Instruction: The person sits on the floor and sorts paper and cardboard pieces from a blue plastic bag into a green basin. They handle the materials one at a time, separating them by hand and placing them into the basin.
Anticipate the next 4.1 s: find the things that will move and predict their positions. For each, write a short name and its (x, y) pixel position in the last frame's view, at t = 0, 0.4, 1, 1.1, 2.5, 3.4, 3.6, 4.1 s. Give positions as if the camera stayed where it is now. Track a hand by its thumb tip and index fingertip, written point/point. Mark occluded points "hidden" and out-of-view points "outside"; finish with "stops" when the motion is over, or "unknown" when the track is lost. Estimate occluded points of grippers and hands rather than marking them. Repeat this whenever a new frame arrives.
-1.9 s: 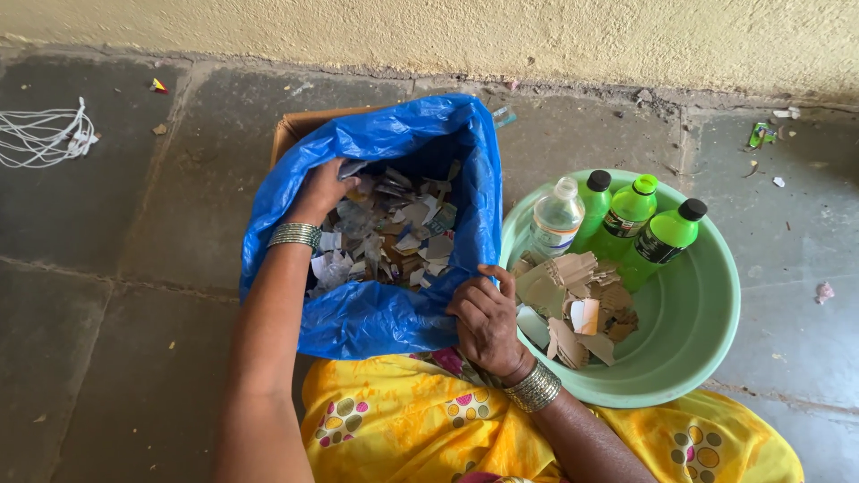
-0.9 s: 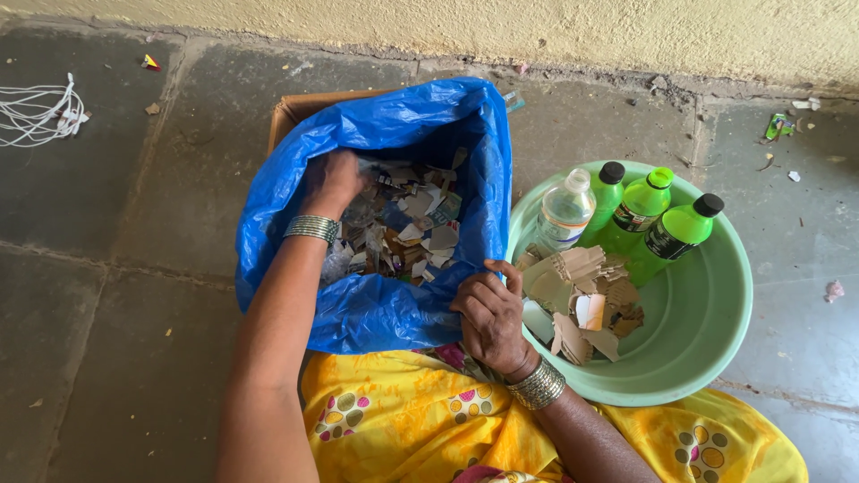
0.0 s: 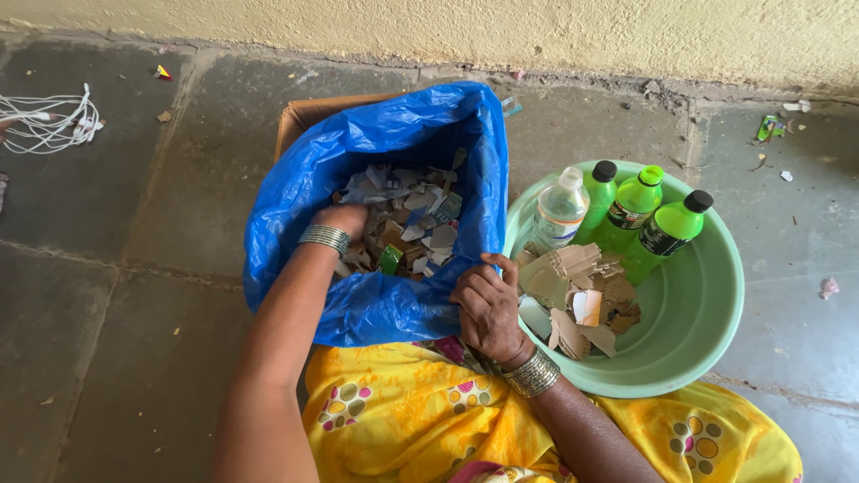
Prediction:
box lined with blue plastic bag: (380, 215) (383, 219) (360, 241) stops
handful of mixed paper scraps: hidden (361, 232) (403, 241) (404, 244) (407, 264) (403, 279) (398, 280) (387, 260)
brown card scrap: hidden hidden hidden hidden hidden (422, 271) (420, 275) (450, 246)
left hand: (361, 220)/(365, 212) (348, 233)/(368, 202) (396, 250)/(387, 211) (397, 254)/(389, 215) (404, 271)/(408, 236) (404, 289)/(411, 256) (405, 291)/(412, 257) (389, 259)/(388, 225)
right hand: (463, 301)/(456, 301) (465, 300)/(457, 300) (451, 271)/(454, 240) (444, 259)/(453, 226) (622, 237)/(632, 233) (464, 250)/(463, 244) (441, 272)/(444, 244) (479, 250)/(480, 238)

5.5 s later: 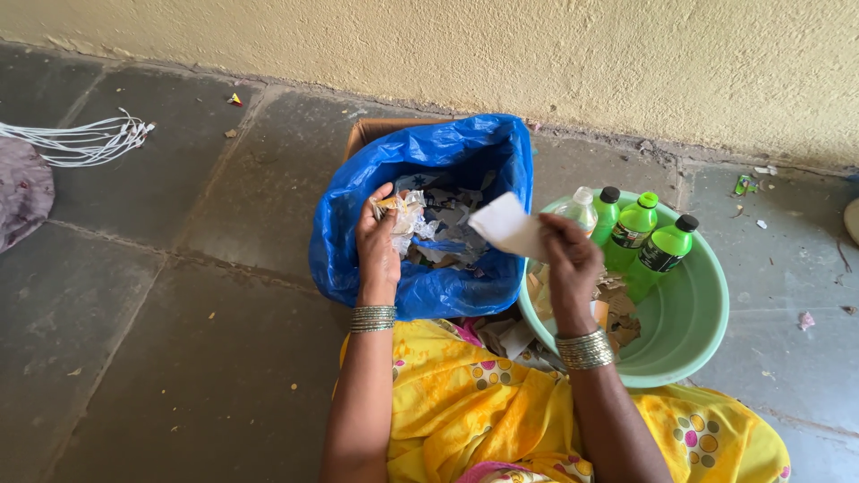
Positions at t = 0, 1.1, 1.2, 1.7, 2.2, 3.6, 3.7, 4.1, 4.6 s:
handful of mixed paper scraps: (405, 217) (424, 228) (423, 228) (435, 227) (439, 232) (421, 235) (421, 232) (428, 235) (429, 237)
large off-white card piece: (507, 225) (627, 340) stops
left hand: (396, 205)/(391, 185) (416, 207)/(433, 207) (424, 208)/(434, 206) (445, 226)/(445, 204) (451, 233)/(451, 208) (428, 232)/(427, 222) (428, 228)/(427, 220) (421, 223)/(431, 223) (423, 230)/(437, 230)
right hand: (546, 232)/(544, 215) (432, 239)/(432, 215) (435, 231)/(439, 207) (438, 223)/(432, 200) (440, 229)/(435, 206) (553, 227)/(549, 227) (564, 226)/(559, 231) (464, 275)/(460, 251) (509, 250)/(510, 235)

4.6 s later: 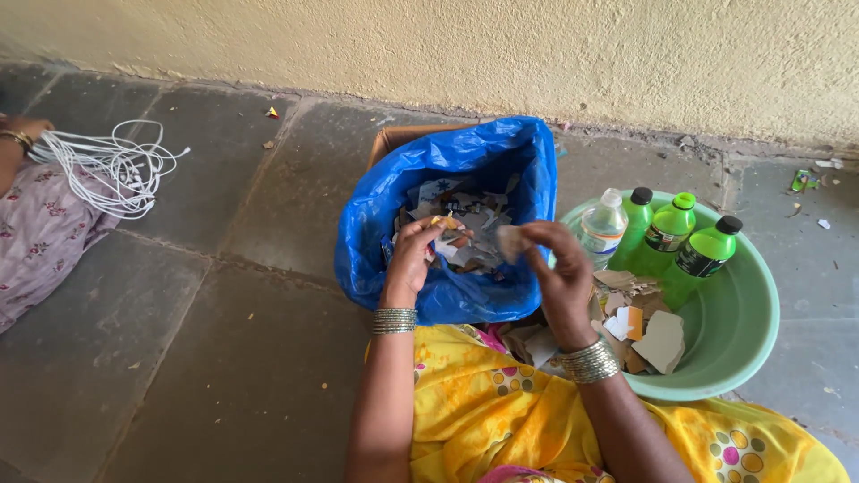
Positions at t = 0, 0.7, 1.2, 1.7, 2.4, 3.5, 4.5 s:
box lined with blue plastic bag: (448, 221) (444, 220) (451, 209) (452, 207) (449, 213) (462, 244) (438, 211)
handful of mixed paper scraps: (447, 233) (428, 204) hidden hidden hidden hidden hidden
small grey card scrap: (510, 243) (605, 298) (605, 298) (605, 298) (605, 298) hidden hidden
left hand: (440, 227)/(455, 226) (421, 197)/(429, 205) (406, 206)/(411, 202) (440, 227)/(438, 223) (459, 264)/(452, 228) (455, 242)/(445, 225) (453, 238)/(449, 209)
right hand: (524, 247)/(525, 231) (498, 299)/(491, 284) (500, 298)/(494, 278) (499, 296)/(491, 276) (498, 299)/(491, 280) (499, 311)/(508, 296) (525, 214)/(526, 206)

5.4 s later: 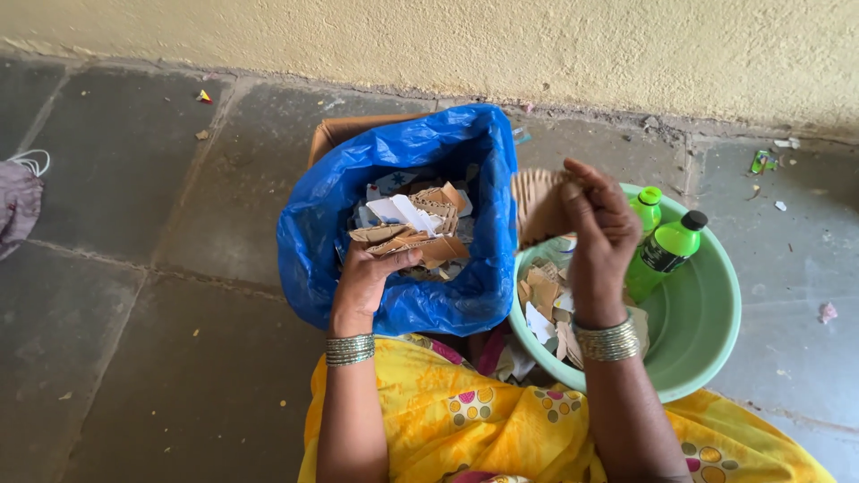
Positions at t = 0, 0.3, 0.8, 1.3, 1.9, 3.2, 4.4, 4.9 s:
handful of cardboard pieces: (413, 231) (418, 231) (418, 230) (415, 226) (416, 227) (429, 235) (433, 242) (430, 242)
ribbed cardboard piece: (540, 204) (551, 289) hidden hidden hidden hidden hidden hidden
tan cardboard piece: hidden hidden (447, 254) (438, 249) (489, 247) (606, 337) (606, 337) hidden
torn brown cardboard piece: hidden hidden hidden hidden hidden hidden (480, 241) (520, 241)
white card with blue print: (403, 212) (413, 211) (420, 184) (412, 181) (422, 197) (451, 210) (460, 218) (457, 215)
left hand: (417, 257)/(407, 218) (421, 258)/(413, 221) (422, 244)/(423, 223) (410, 230)/(415, 222) (419, 237)/(418, 222) (418, 225)/(429, 225) (424, 234)/(432, 231) (421, 232)/(429, 228)
right hand: (569, 190)/(572, 171) (595, 191)/(593, 184) (458, 243)/(458, 214) (449, 251)/(445, 230) (520, 237)/(511, 225) (468, 260)/(471, 246) (493, 247)/(498, 231) (544, 225)/(540, 216)

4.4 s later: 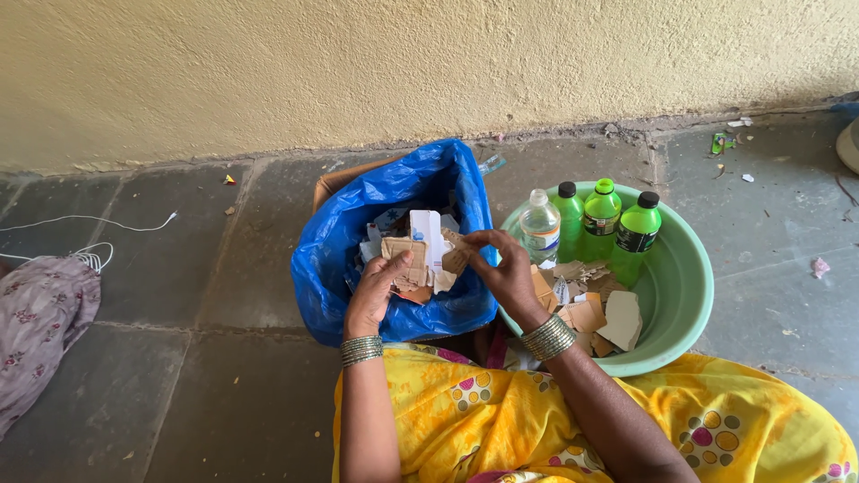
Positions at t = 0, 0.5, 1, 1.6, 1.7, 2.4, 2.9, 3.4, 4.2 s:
handful of cardboard pieces: (417, 263) (415, 263) (418, 265) (418, 265) (418, 266) (418, 266) (422, 268) (424, 267) (427, 279)
torn brown cardboard piece: (456, 254) (493, 248) hidden hidden hidden hidden hidden hidden hidden
small brown cardboard scrap: hidden (453, 248) (457, 251) (463, 255) (475, 244) hidden hidden hidden hidden
white card with blue print: (425, 232) (425, 231) (430, 233) (437, 236) (448, 238) (452, 240) (484, 226) (541, 261) (541, 261)
left hand: (406, 255)/(417, 254) (403, 255)/(414, 252) (406, 257)/(415, 254) (407, 260)/(418, 257) (407, 257)/(417, 257) (408, 259)/(417, 257) (407, 259)/(417, 260) (411, 262)/(416, 256) (429, 282)/(426, 261)
right hand: (467, 256)/(468, 241) (510, 229)/(505, 222) (482, 262)/(471, 253) (476, 258)/(472, 236) (485, 243)/(482, 228) (517, 237)/(508, 238) (503, 237)/(502, 217) (484, 256)/(480, 241) (438, 258)/(439, 251)

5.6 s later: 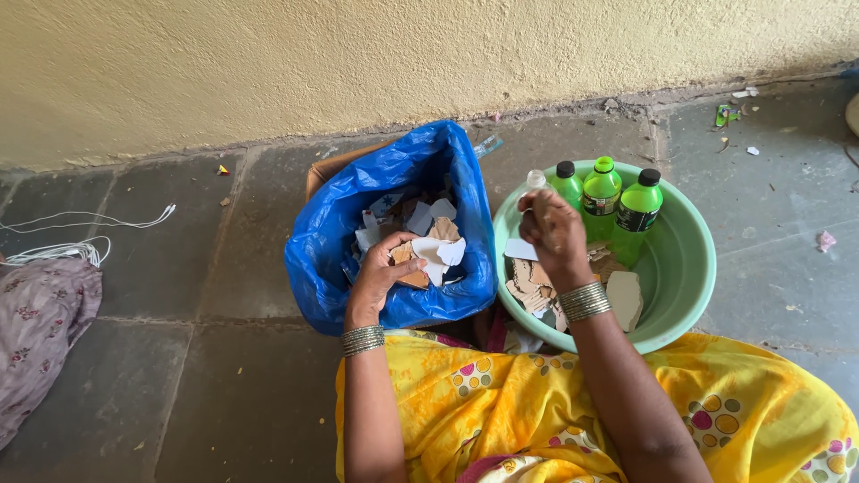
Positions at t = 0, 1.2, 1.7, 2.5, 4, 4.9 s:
corrugated cardboard scrap: hidden (445, 231) (452, 223) (579, 259) stops
small whitish paper scrap: hidden hidden hidden (461, 257) (479, 226) hidden
left hand: (425, 265)/(422, 243) (426, 266)/(422, 243) (425, 264)/(422, 243) (426, 264)/(421, 242) (423, 258)/(424, 244) (409, 239)/(418, 231)
right hand: (544, 212)/(534, 205) (458, 266)/(455, 237) (463, 251)/(460, 228) (471, 257)/(468, 234) (480, 238)/(476, 204) (454, 250)/(456, 230)

